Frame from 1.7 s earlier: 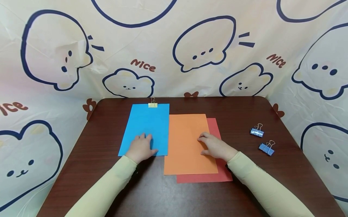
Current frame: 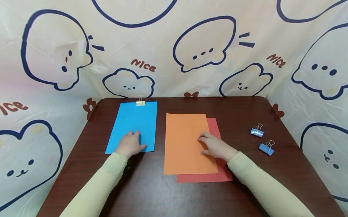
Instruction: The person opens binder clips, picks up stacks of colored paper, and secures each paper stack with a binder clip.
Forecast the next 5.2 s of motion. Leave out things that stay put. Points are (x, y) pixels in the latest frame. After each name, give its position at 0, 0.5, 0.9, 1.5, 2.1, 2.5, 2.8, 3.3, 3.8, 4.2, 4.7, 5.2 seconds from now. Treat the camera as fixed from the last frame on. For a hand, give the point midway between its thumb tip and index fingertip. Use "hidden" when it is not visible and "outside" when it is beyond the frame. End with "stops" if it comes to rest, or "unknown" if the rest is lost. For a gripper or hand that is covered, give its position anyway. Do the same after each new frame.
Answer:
blue paper stack with yellow clip: (135, 126) (131, 125) (127, 124) (122, 124) (119, 123) (117, 123) (116, 123) (113, 123) stops
left hand: (139, 140) (135, 139) (132, 138) (126, 137) (123, 136) (120, 136) (119, 136) (116, 136) (115, 136) (115, 135) (125, 132) (153, 141)

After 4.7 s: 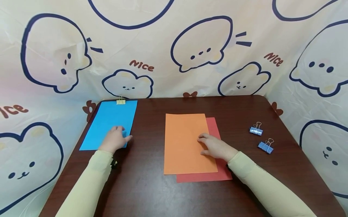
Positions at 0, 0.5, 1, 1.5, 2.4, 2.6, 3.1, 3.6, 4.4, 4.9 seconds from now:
left hand: (125, 133) (153, 141) (171, 153) (174, 156) (174, 153) stops

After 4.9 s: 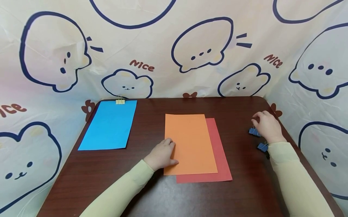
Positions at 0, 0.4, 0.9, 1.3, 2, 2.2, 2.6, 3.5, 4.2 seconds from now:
right hand: (250, 120) (252, 125) (254, 127) (255, 127) (253, 126) (253, 126) (252, 127) (250, 128) (250, 132)

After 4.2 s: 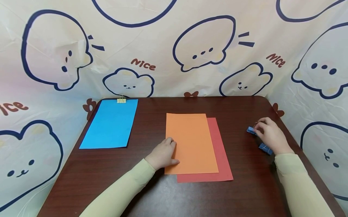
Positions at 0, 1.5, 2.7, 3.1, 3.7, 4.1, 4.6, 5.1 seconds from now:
blue binder clip: (252, 131) (254, 131) (253, 131) (253, 131) (251, 129) (246, 129) (240, 128) (235, 129)
left hand: (174, 153) (174, 153) (174, 151) (174, 148) (168, 132) (166, 126) stops
right hand: (252, 132) (250, 130) (249, 131) (249, 130) (247, 128) (244, 128) (238, 127) (233, 127)

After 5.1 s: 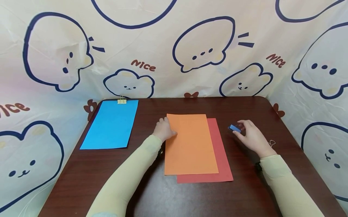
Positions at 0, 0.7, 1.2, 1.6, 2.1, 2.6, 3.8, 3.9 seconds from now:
blue binder clip: (235, 129) (234, 129) (233, 129) (231, 129) (229, 128) (225, 126) (222, 125) (221, 125)
right hand: (233, 128) (232, 128) (231, 128) (229, 128) (226, 127) (222, 125) (219, 125) (218, 125)

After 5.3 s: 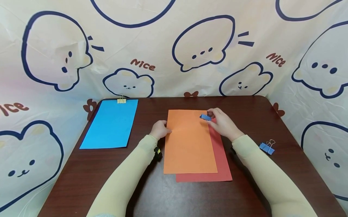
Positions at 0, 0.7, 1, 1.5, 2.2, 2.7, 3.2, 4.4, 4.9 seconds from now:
blue binder clip: (206, 118) (200, 115) (198, 113) (196, 110) (193, 108) (192, 109) (190, 111) stops
right hand: (204, 117) (198, 114) (196, 112) (193, 110) (191, 107) (189, 108) (188, 109) stops

